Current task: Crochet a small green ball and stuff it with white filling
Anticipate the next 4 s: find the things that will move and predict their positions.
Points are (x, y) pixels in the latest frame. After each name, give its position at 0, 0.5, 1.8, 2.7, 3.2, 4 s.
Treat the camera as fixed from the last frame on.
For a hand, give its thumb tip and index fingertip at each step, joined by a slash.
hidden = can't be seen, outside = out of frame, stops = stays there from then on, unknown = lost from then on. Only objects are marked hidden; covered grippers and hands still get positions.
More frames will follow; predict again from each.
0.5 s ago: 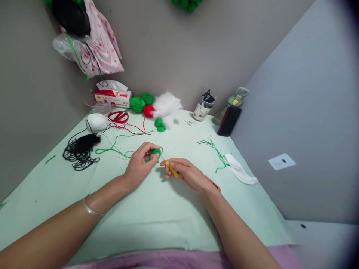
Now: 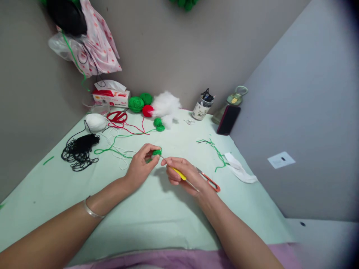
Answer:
small green crochet ball: (157, 152) (159, 154) (169, 158) (159, 154) (160, 155) (162, 157)
yellow crochet hook: (179, 174) (169, 184) (179, 158) (178, 179) (178, 176) hidden
left hand: (160, 156)/(161, 152) (160, 157)/(163, 153) (167, 155)/(164, 158) (164, 156)/(160, 153) (164, 158)/(161, 155) (163, 159)/(166, 154)
right hand: (166, 160)/(162, 166) (160, 171)/(157, 173) (168, 156)/(169, 156) (168, 163)/(160, 166) (167, 165)/(160, 168) (164, 168)/(160, 170)

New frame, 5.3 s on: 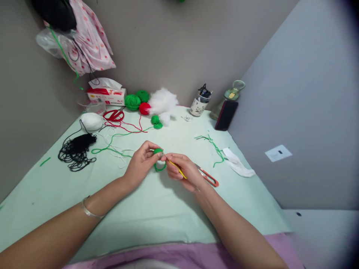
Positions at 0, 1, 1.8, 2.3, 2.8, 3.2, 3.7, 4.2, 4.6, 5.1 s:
small green crochet ball: (158, 152) (150, 145) (158, 152) (156, 156) (166, 150) (163, 153) (167, 148) (173, 143) stops
yellow crochet hook: (179, 170) hidden (191, 148) stops
tuft of white filling: (165, 118) (165, 118) (165, 118) (165, 118) (165, 118) (165, 118) (166, 107) (167, 146) (166, 156) (163, 150)
left hand: (163, 154)/(159, 151) (155, 146)/(151, 143) (163, 152)/(161, 151) (162, 157)/(160, 154) (162, 151)/(163, 146) (166, 121)/(165, 120) (173, 105)/(171, 102) (172, 147)/(166, 145) (169, 160)/(163, 159) (171, 147)/(163, 150)
right hand: (167, 158)/(164, 162) (171, 156)/(165, 157) (173, 148)/(173, 154) (162, 163)/(160, 171) (167, 154)/(169, 160) (166, 155)/(166, 164) (168, 152)/(169, 159) (170, 149)/(171, 153) (170, 153)/(175, 154) (170, 151)/(174, 155)

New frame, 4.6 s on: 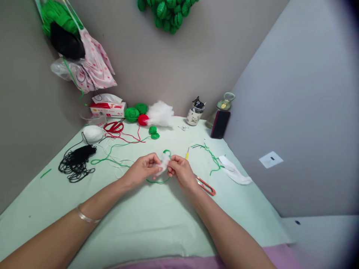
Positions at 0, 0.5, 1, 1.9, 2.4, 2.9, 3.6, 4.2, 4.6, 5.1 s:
small green crochet ball: (167, 155) (167, 153) (170, 153) (167, 154) (168, 153) (166, 159) (158, 164) (153, 163) (156, 163) (156, 164)
tuft of white filling: (162, 165) (159, 159) (160, 137) (162, 109) (165, 120) (160, 159) (154, 166) (150, 168) (153, 169) (156, 174)
left hand: (165, 169)/(158, 168) (165, 156)/(159, 159) unknown
right hand: (166, 162)/(170, 163) (165, 160)/(170, 164) (171, 153)/(167, 162) (168, 155)/(166, 165) (169, 154)/(168, 164) (166, 160)/(166, 170) (160, 168)/(166, 178) (157, 164)/(157, 178) (159, 165)/(164, 176) (160, 167)/(162, 177)

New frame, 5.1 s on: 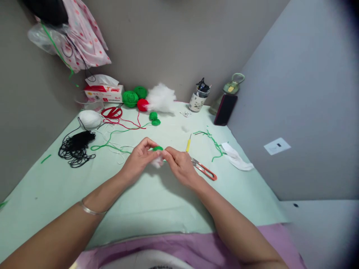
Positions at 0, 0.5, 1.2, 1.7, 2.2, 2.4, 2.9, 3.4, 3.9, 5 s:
tuft of white filling: (158, 160) (156, 159) (156, 157) (159, 158) (153, 157) (153, 158) (156, 159) (161, 156) (157, 156) (156, 152)
left hand: (162, 151)/(156, 148) (158, 147)/(155, 152) (159, 152)/(156, 148) (161, 150)/(157, 148) (154, 150)/(152, 150) (155, 152)/(153, 151) (158, 154)/(155, 152) (162, 151)/(160, 149) (159, 150)/(156, 150) (159, 150)/(156, 150)
right hand: (162, 153)/(164, 163) (161, 153)/(166, 162) (158, 157)/(161, 165) (160, 152)/(166, 161) (158, 156)/(157, 161) (156, 157)/(163, 164) (158, 156)/(162, 163) (163, 152)/(167, 159) (158, 152)/(164, 160) (158, 152)/(161, 160)

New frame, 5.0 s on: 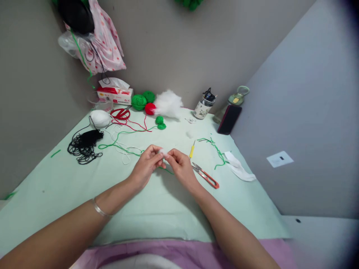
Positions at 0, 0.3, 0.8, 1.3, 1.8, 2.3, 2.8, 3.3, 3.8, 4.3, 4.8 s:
left hand: (166, 153)/(163, 153) (165, 155)/(160, 150) (166, 151)/(162, 152) (165, 154)/(160, 150) (165, 153)/(162, 151) (161, 154)/(157, 154) (169, 155)/(162, 152) (163, 154)/(160, 150) (165, 153)/(165, 150) (169, 153)/(171, 147) (167, 155)/(165, 150)
right hand: (165, 155)/(167, 163) (163, 156)/(163, 165) (164, 155)/(169, 164) (163, 160)/(164, 167) (163, 153)/(166, 163) (160, 163)/(161, 167) (165, 156)/(170, 163) (163, 160)/(164, 165) (167, 158)/(167, 158) (168, 152)/(172, 161) (164, 158)/(166, 166)

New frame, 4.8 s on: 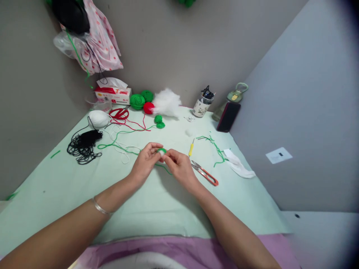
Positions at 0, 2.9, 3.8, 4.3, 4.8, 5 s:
small green crochet ball: (162, 152) (169, 146) (160, 152) (162, 152) (158, 155) (160, 155)
tuft of white filling: (162, 156) (172, 147) (162, 156) (164, 156) hidden hidden
left hand: (166, 153)/(163, 149) (157, 139)/(157, 137) (165, 154)/(165, 151) (166, 153)/(168, 149) (164, 156)/(161, 155) (166, 155)/(163, 154)
right hand: (162, 156)/(164, 164) (174, 145)/(175, 156) (160, 152)/(164, 164) (162, 152)/(167, 162) (162, 161)/(162, 167) (163, 157)/(167, 163)

